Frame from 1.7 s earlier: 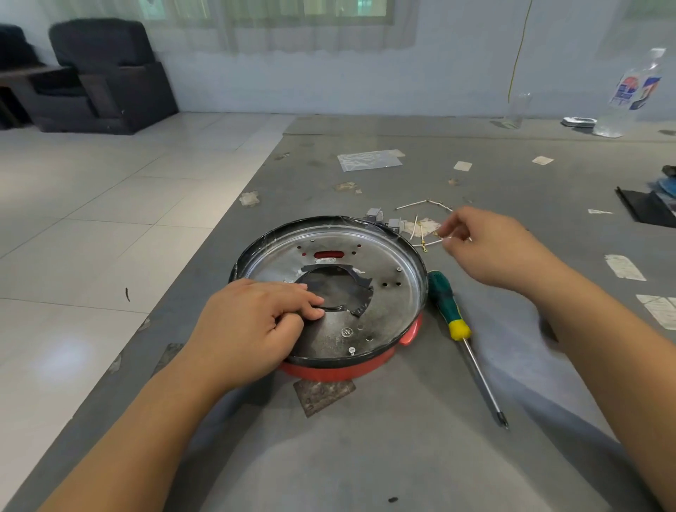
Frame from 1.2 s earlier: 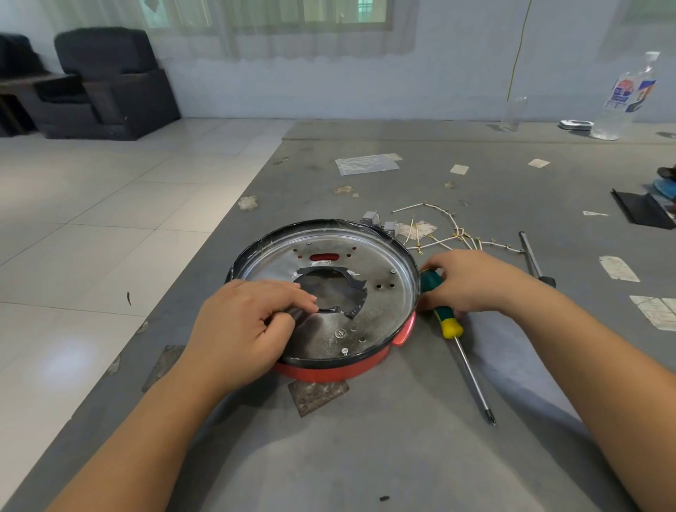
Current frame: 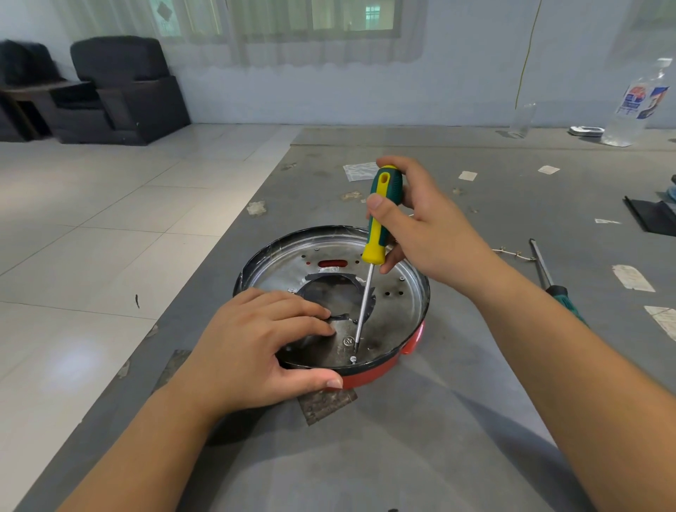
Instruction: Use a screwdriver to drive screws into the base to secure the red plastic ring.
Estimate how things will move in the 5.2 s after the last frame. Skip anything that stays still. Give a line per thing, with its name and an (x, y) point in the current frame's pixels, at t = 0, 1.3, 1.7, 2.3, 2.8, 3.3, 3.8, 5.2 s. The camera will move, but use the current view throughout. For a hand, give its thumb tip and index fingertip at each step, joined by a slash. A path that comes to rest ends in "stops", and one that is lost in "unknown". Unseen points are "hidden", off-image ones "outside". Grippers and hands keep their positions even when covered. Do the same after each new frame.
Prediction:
green and yellow screwdriver: (373, 257) (351, 277) (345, 283) (352, 280) (350, 282) (352, 287) (355, 287) (364, 286)
left hand: (340, 377)/(334, 334) (340, 376)/(336, 333) (342, 373)/(337, 333) (335, 333)/(340, 327) (355, 321)/(362, 326) (366, 338)/(363, 318) (360, 324)/(373, 319) unknown
right hand: (371, 198)/(376, 164) (335, 209)/(319, 173) (359, 208)/(306, 188) (331, 207)/(307, 182) (312, 196)/(286, 141) (324, 209)/(319, 187) (349, 199)/(301, 170) (323, 202)/(346, 202)

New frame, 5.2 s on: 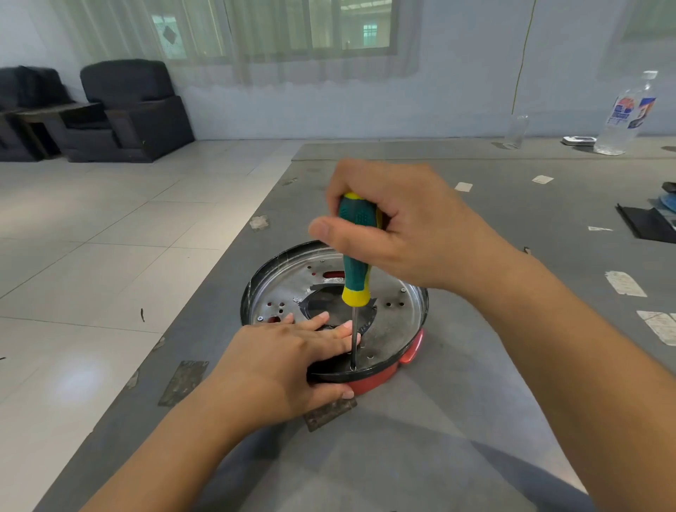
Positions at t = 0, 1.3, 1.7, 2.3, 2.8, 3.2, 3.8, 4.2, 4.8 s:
green and yellow screwdriver: (356, 296) (355, 299) (362, 297) (350, 308) (335, 307) (340, 313) (335, 313) (344, 322) (339, 316)
right hand: (318, 219)/(341, 218) (342, 214)/(300, 201) (372, 212)/(307, 185) (350, 213)/(298, 192) (341, 203)/(304, 203) (317, 223)/(324, 224) (331, 230)/(326, 212) (334, 230)/(344, 215) (342, 230)/(342, 205)

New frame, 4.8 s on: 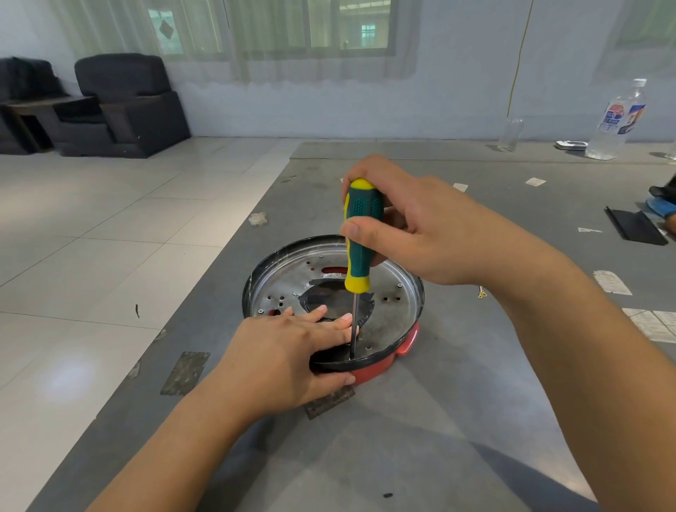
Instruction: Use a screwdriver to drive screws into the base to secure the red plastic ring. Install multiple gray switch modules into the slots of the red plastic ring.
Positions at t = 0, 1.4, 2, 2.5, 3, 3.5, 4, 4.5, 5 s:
round metal base with red plastic ring: (334, 308) (332, 305) (330, 304) (347, 263) (337, 261) (369, 312) (364, 327) (353, 350) (363, 349)
green and yellow screwdriver: (357, 283) (501, 256) (512, 313) (496, 296) stops
left hand: (361, 378)/(373, 326) (389, 321)/(373, 289) (388, 371)/(375, 315) (363, 300)/(363, 262) (277, 245)/(313, 228) (290, 266)/(305, 253) (296, 278)/(300, 279) (301, 290)/(313, 283) (318, 275)/(335, 270)
right hand: (345, 223)/(345, 199) (485, 257)/(492, 272) (502, 296)/(514, 293) (446, 272)/(458, 269) (402, 261)/(394, 257) (430, 265)/(420, 263) (410, 277)/(411, 266) (408, 291)/(403, 292) (392, 276)/(386, 260)

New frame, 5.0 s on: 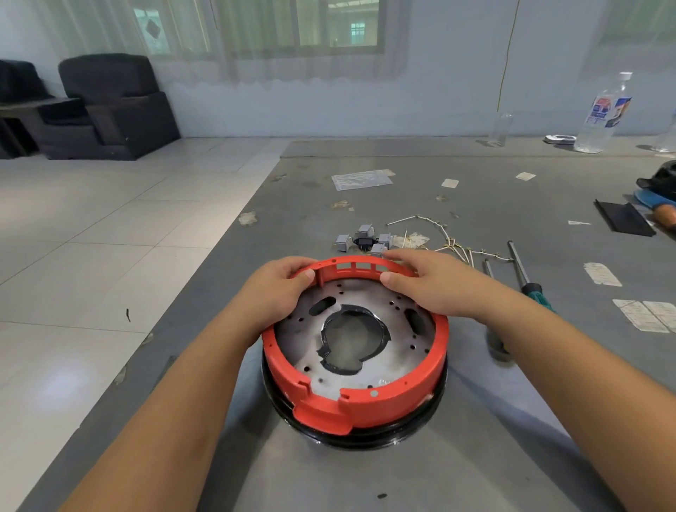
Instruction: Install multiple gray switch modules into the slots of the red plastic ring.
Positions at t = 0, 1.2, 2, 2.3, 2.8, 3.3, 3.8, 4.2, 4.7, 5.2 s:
round metal base with red plastic ring: (355, 348) (362, 359) (359, 357) (360, 364) (360, 364) (360, 364) (360, 364) (360, 364) (337, 371) (291, 357)
gray switch module: (378, 250) (378, 252) (362, 234) (338, 267) (334, 273) (336, 270) (334, 274) (340, 253) (362, 256) (378, 273)
left hand: (309, 274)/(326, 268) (321, 280)/(326, 283) (324, 264)/(322, 246) (335, 279)/(333, 261) (337, 289)/(334, 257) (336, 284)/(334, 255) (336, 285)/(330, 255) (317, 265)/(324, 256) (312, 286)/(327, 275) (335, 280)/(354, 277)
right hand: (383, 273)/(377, 258) (384, 247)/(383, 240) (358, 250)/(360, 225) (338, 282)/(338, 254) (342, 288)/(339, 260) (343, 281)/(343, 259) (339, 276)/(334, 259) (343, 260)/(347, 254) (362, 245)/(374, 260) (379, 268)/(375, 274)

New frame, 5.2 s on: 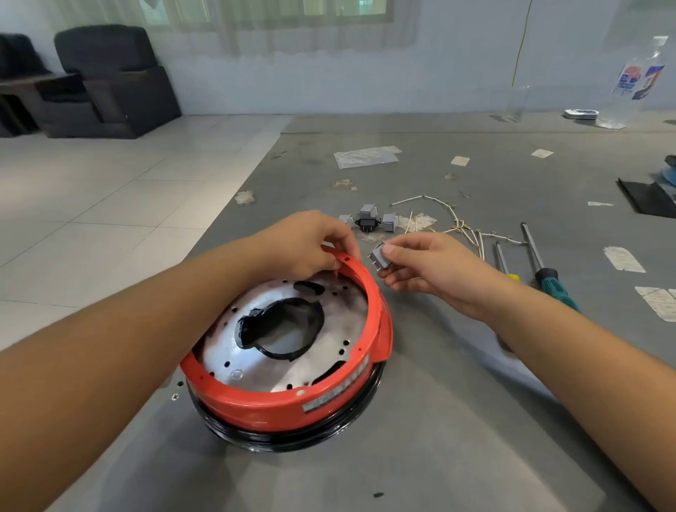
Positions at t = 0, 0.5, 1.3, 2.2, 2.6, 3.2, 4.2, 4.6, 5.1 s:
round metal base with red plastic ring: (285, 345) (275, 341) (282, 324) (280, 325) (281, 326) (280, 327) (275, 326) (274, 319) (274, 318)
gray switch module: (380, 257) (378, 285) (372, 289) (370, 291) (368, 291) (364, 290) (360, 280) (352, 265) (353, 264)
left hand: (334, 263)/(354, 260) (336, 276)/(366, 275) (358, 300)/(363, 253) (358, 284)/(358, 286) (358, 284)/(360, 288) (358, 284)/(360, 288) (363, 294)/(366, 255) (362, 275)/(364, 248) (362, 271)/(363, 247)
right hand: (381, 250)/(377, 257) (385, 283)/(381, 278) (378, 301)/(377, 279) (382, 298)/(378, 276) (380, 300)/(376, 280) (373, 300)/(370, 280) (367, 287)/(362, 278) (397, 227)/(395, 218) (394, 225)/(396, 213)

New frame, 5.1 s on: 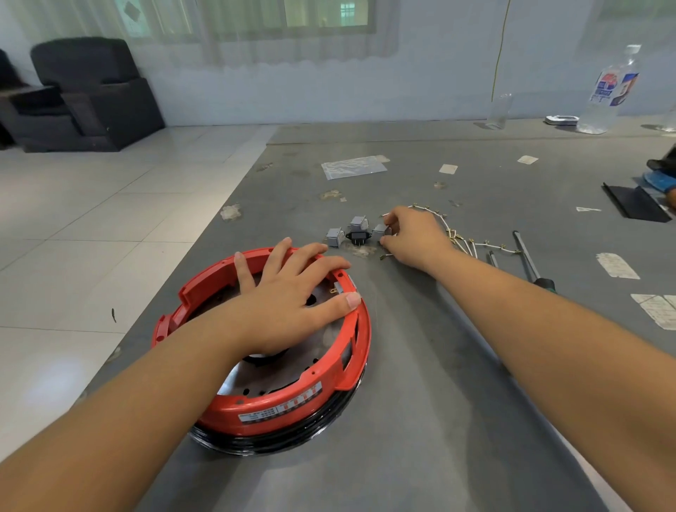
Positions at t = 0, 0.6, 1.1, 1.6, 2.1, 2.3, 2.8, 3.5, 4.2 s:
gray switch module: (345, 284) (340, 301) (340, 301) (340, 301) hidden hidden hidden (339, 296) (339, 297)
gray switch module: (380, 232) (358, 266) (360, 278) (363, 278) (375, 293) (371, 305) (375, 313) (367, 314) (366, 316)
left hand: (355, 293)/(355, 265) (349, 274)/(351, 258) (350, 283)/(354, 271) (355, 282)/(356, 264) (342, 304)/(336, 304) (343, 309)/(341, 312) (341, 306)/(341, 309) (341, 311)/(342, 287) (350, 327)/(355, 270)
right hand: (385, 238)/(387, 224) (368, 256)/(361, 260) (370, 285)/(381, 282) (371, 284)/(375, 268) (379, 298)/(387, 281) (375, 311)/(382, 295) (379, 319)/(390, 307) (370, 322)/(377, 308) (371, 317)/(374, 302)

